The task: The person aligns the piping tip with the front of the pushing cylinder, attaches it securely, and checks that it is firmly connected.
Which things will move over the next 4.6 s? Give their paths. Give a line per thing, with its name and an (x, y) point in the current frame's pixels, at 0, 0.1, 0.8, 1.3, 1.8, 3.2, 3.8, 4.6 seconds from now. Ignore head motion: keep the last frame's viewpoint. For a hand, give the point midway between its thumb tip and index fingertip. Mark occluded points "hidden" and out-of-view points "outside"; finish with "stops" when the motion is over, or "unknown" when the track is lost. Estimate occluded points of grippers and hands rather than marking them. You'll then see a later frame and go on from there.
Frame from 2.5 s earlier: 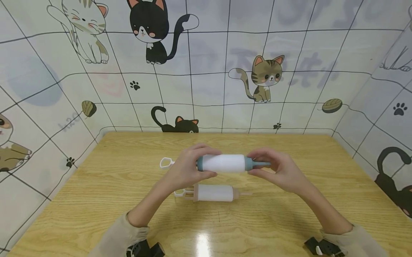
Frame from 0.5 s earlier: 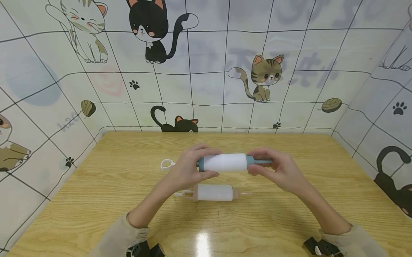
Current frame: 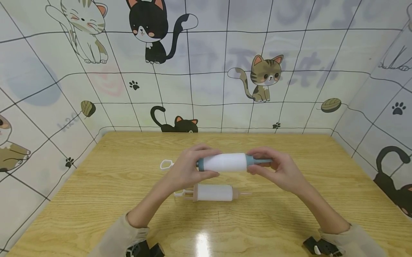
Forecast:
white piping syringe with blue tip: (225, 163) (224, 162) (226, 163) (226, 162) (229, 161) (219, 162) (218, 165) (217, 166)
left hand: (222, 165) (223, 165) (224, 166) (224, 164) (225, 164) (212, 162) (212, 166) (211, 167)

